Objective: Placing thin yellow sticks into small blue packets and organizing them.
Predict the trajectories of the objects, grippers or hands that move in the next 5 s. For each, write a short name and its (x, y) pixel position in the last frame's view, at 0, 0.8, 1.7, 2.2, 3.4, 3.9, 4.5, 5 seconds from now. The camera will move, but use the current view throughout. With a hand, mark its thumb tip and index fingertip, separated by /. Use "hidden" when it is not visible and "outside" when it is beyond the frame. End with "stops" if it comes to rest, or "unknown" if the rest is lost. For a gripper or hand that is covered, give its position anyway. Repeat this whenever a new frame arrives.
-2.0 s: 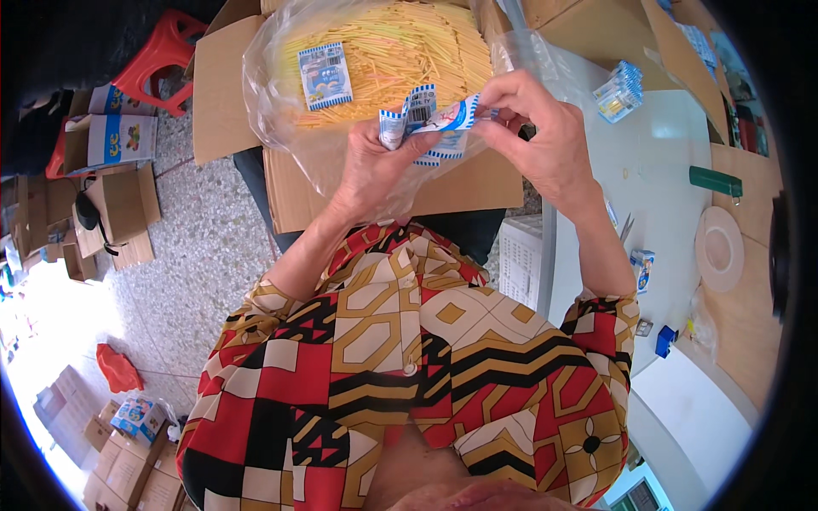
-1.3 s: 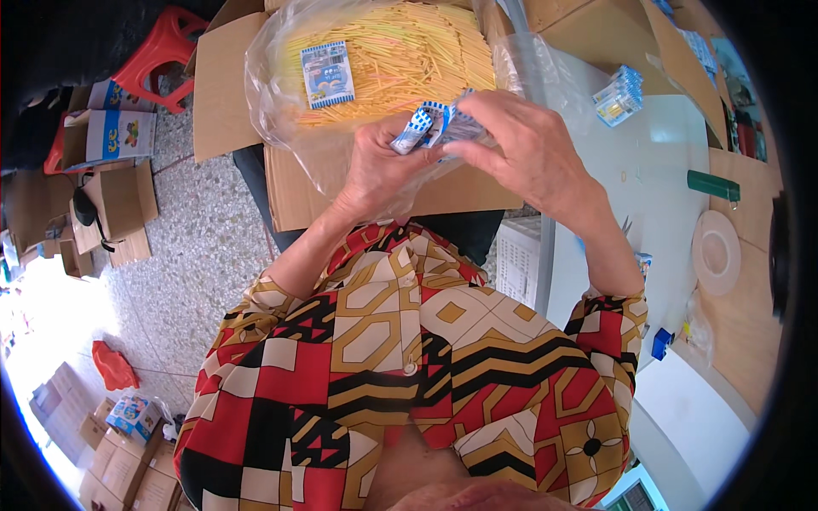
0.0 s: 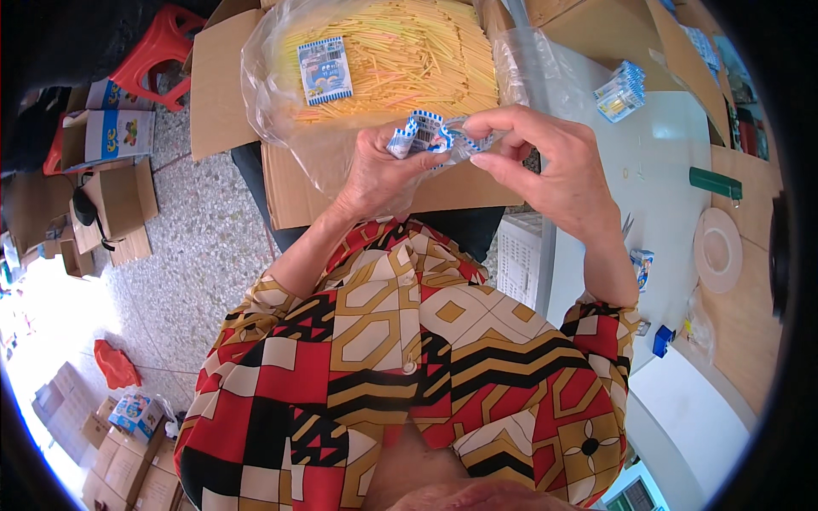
small blue packet: (463, 141) (449, 143) (443, 134) (449, 134) (455, 126) (457, 129) (465, 126) (469, 124)
small blue packet: (408, 138) (406, 136) (385, 134) (389, 134) (395, 127) (398, 130) (402, 125) (405, 123)
bunch of thin yellow sticks: hidden hidden hidden hidden (530, 83) (504, 94) (502, 97) (495, 93)
left hand: (439, 157)/(440, 145) (439, 159)/(440, 147) (419, 154)/(416, 144) (423, 155)/(418, 143) (424, 146)/(418, 136) (422, 147)/(408, 141) (426, 145)/(416, 135) (431, 144)/(422, 135)
right hand: (483, 161)/(476, 130) (469, 160)/(470, 145) (490, 67)/(488, 58) (485, 67)/(481, 57) (517, 78)/(516, 73) (488, 101)/(486, 96) (483, 106)/(488, 97) (477, 104)/(480, 95)

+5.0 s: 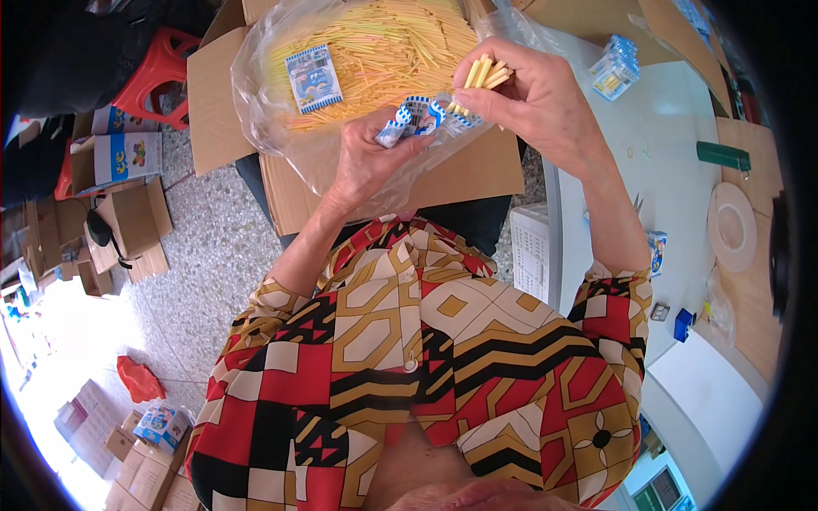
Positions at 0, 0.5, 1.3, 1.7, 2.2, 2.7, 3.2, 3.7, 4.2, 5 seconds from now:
small blue packet: (458, 118) (458, 112) (454, 104) (565, 84) (603, 80) (610, 85) stops
small blue packet: hidden hidden hidden hidden hidden (427, 121) (426, 122) (432, 117) (413, 126) (370, 114)
small blue packet: (399, 123) (399, 123) (402, 116) (382, 113) (386, 106) (400, 111) (400, 121) (393, 121) (376, 130) (339, 122)
bunch of thin yellow sticks: (478, 84) (482, 79) (449, 117) (560, 90) hidden hidden hidden hidden hidden hidden
left hand: (427, 141)/(417, 134) (427, 141)/(419, 130) (434, 134)/(429, 117) (409, 120)/(406, 107) (413, 115)/(412, 100) (437, 132)/(432, 115) (439, 140)/(437, 126) (427, 136)/(427, 118) (411, 143)/(409, 126) (377, 130)/(370, 112)
right hand: (461, 98)/(464, 88) (465, 92)/(467, 83) (481, 105)/(462, 80) (586, 88)/(579, 78) (622, 91)/(622, 87) (506, 93)/(501, 72) (438, 127)/(450, 109) (456, 121)/(464, 96) (485, 78)/(484, 64) (423, 52)/(435, 38)

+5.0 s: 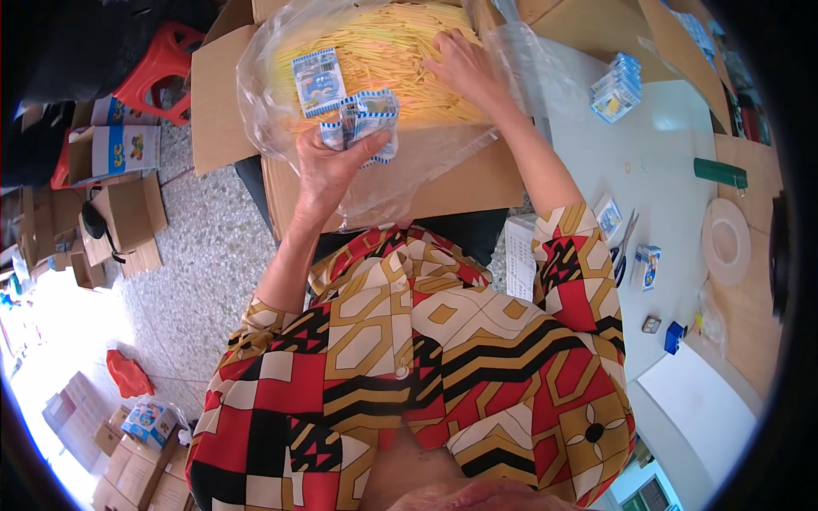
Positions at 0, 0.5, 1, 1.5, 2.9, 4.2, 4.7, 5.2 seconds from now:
small blue packet: (374, 123) (381, 122) (382, 123) (386, 125) (414, 131) (467, 98) (601, 107) (602, 103)
small blue packet: (343, 129) (346, 128) (347, 127) (349, 129) (381, 128) (389, 112) (379, 115) (388, 123)
bunch of thin yellow sticks: hidden hidden hidden (464, 75) (445, 90) (464, 111) (598, 114) (600, 107)
left hand: (381, 139)/(374, 120) (383, 138)/(380, 121) (385, 139)/(380, 122) (388, 140)/(383, 122) (413, 141)/(401, 137) (403, 114)/(408, 101) (391, 119)/(389, 104) (398, 129)/(394, 111)
right hand: (427, 61)/(440, 47) (454, 62)/(450, 54) (445, 59)/(441, 52) (454, 80)/(453, 77) (424, 116)/(422, 105) (511, 83)/(502, 70) (625, 116)/(624, 107) (626, 108)/(624, 101)

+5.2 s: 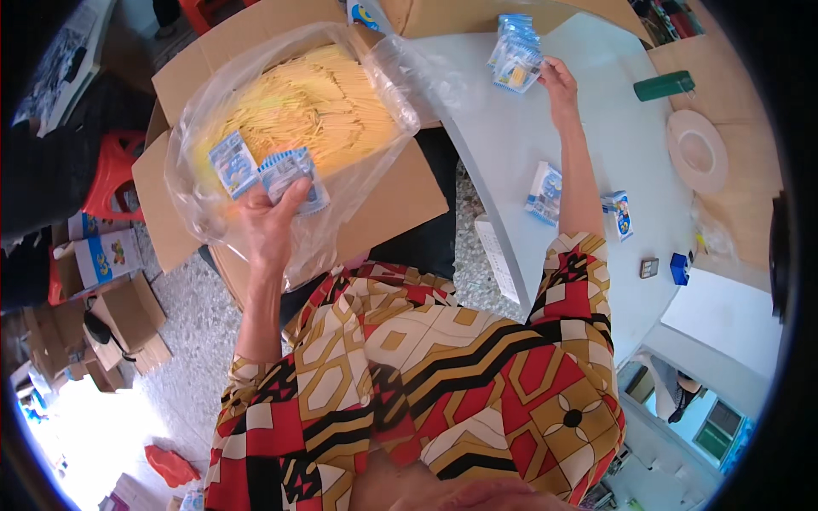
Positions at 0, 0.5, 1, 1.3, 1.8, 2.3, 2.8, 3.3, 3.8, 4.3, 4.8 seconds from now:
small blue packet: (294, 180) (312, 172) (310, 179) (327, 181) (320, 182) (280, 192) (280, 191) (292, 188) (288, 188) stops
left hand: (304, 183)/(297, 167) (329, 182)/(322, 170) (324, 189)/(314, 185) (335, 194)/(327, 188) (324, 199)/(317, 199) (292, 198)/(289, 199) (290, 198)/(288, 196) (300, 197)/(297, 199) (296, 198)/(292, 209) (297, 198)/(292, 209) (295, 198)/(293, 193)
right hand: (542, 66)/(539, 60) (475, 72)/(475, 51) (331, 186)/(323, 171) (343, 180)/(333, 176) (336, 164)/(327, 152) (288, 106)/(289, 94) (347, 70)/(343, 62) (291, 105)/(291, 92) (294, 102)/(291, 88) (293, 99)/(287, 90) (332, 125)/(342, 123)

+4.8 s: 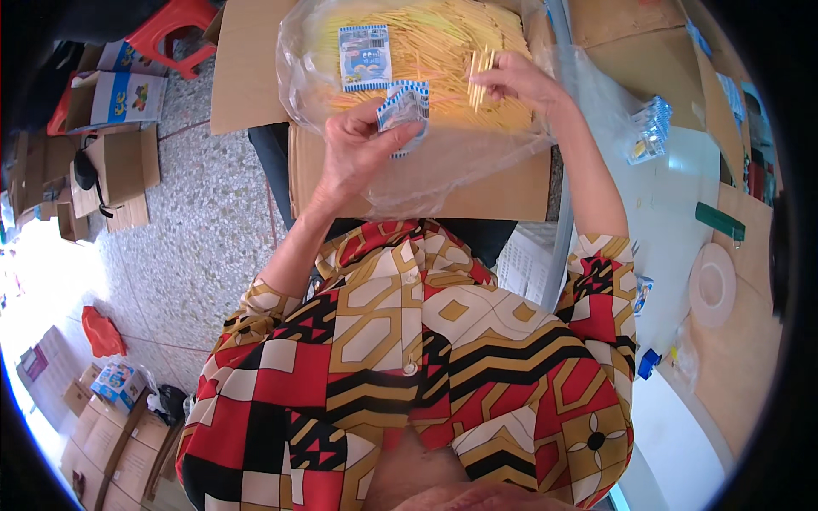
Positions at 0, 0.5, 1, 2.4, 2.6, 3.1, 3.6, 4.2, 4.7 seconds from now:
small blue packet: (405, 114) (434, 120) (450, 119) (471, 106) (485, 110) (570, 122) (641, 155) stops
bunch of thin yellow sticks: (481, 78) (533, 66) (513, 86) (475, 91) (483, 95) (523, 121) (621, 148) hidden hidden
left hand: (417, 127)/(414, 121) (431, 135)/(426, 134) (434, 134)/(422, 127) (458, 125)/(445, 116) (466, 130)/(458, 120) (473, 109)/(479, 107) (447, 120)/(452, 116) (325, 61)/(305, 44) (348, 66)/(313, 57)
right hand: (467, 78)/(473, 82) (510, 79)/(503, 68) (485, 105)/(479, 92) (525, 83)/(503, 63) (509, 104)/(495, 88) (569, 119)/(571, 104) (639, 152)/(642, 146) (637, 157)/(646, 152) (417, 78)/(419, 64)

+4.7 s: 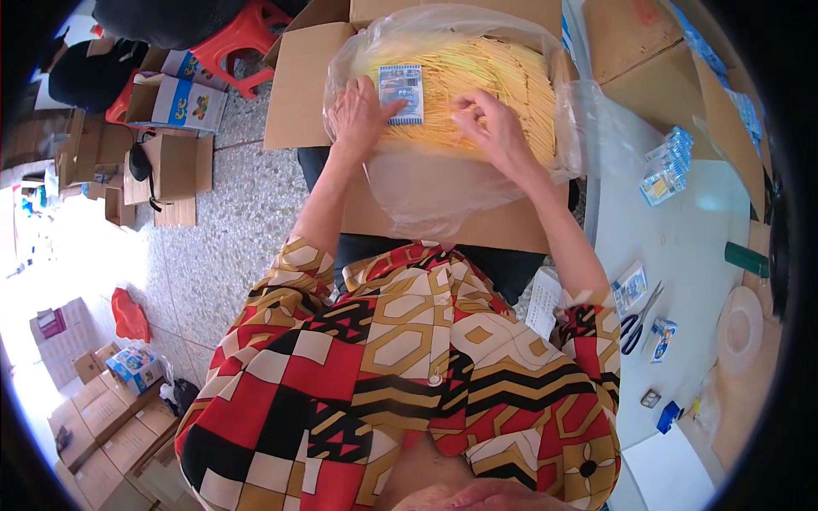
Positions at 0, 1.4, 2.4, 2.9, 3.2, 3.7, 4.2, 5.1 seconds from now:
stack of empty blue packets: (401, 95) (410, 94) (434, 120) (455, 138) (454, 135) (465, 146) stops
left hand: (398, 104)/(367, 92) (408, 93)/(382, 60) (437, 123)/(450, 98) (457, 121)/(477, 126) (458, 128)/(469, 122) (442, 102)/(455, 109) (466, 129)/(491, 134) (465, 142)/(468, 122)
right hand: (457, 118)/(460, 106) (424, 75)/(420, 68) (448, 102)/(440, 89) (463, 113)/(465, 109) (465, 115)/(460, 106) (467, 128)/(458, 99) (468, 123)/(461, 95) (483, 127)/(485, 121)

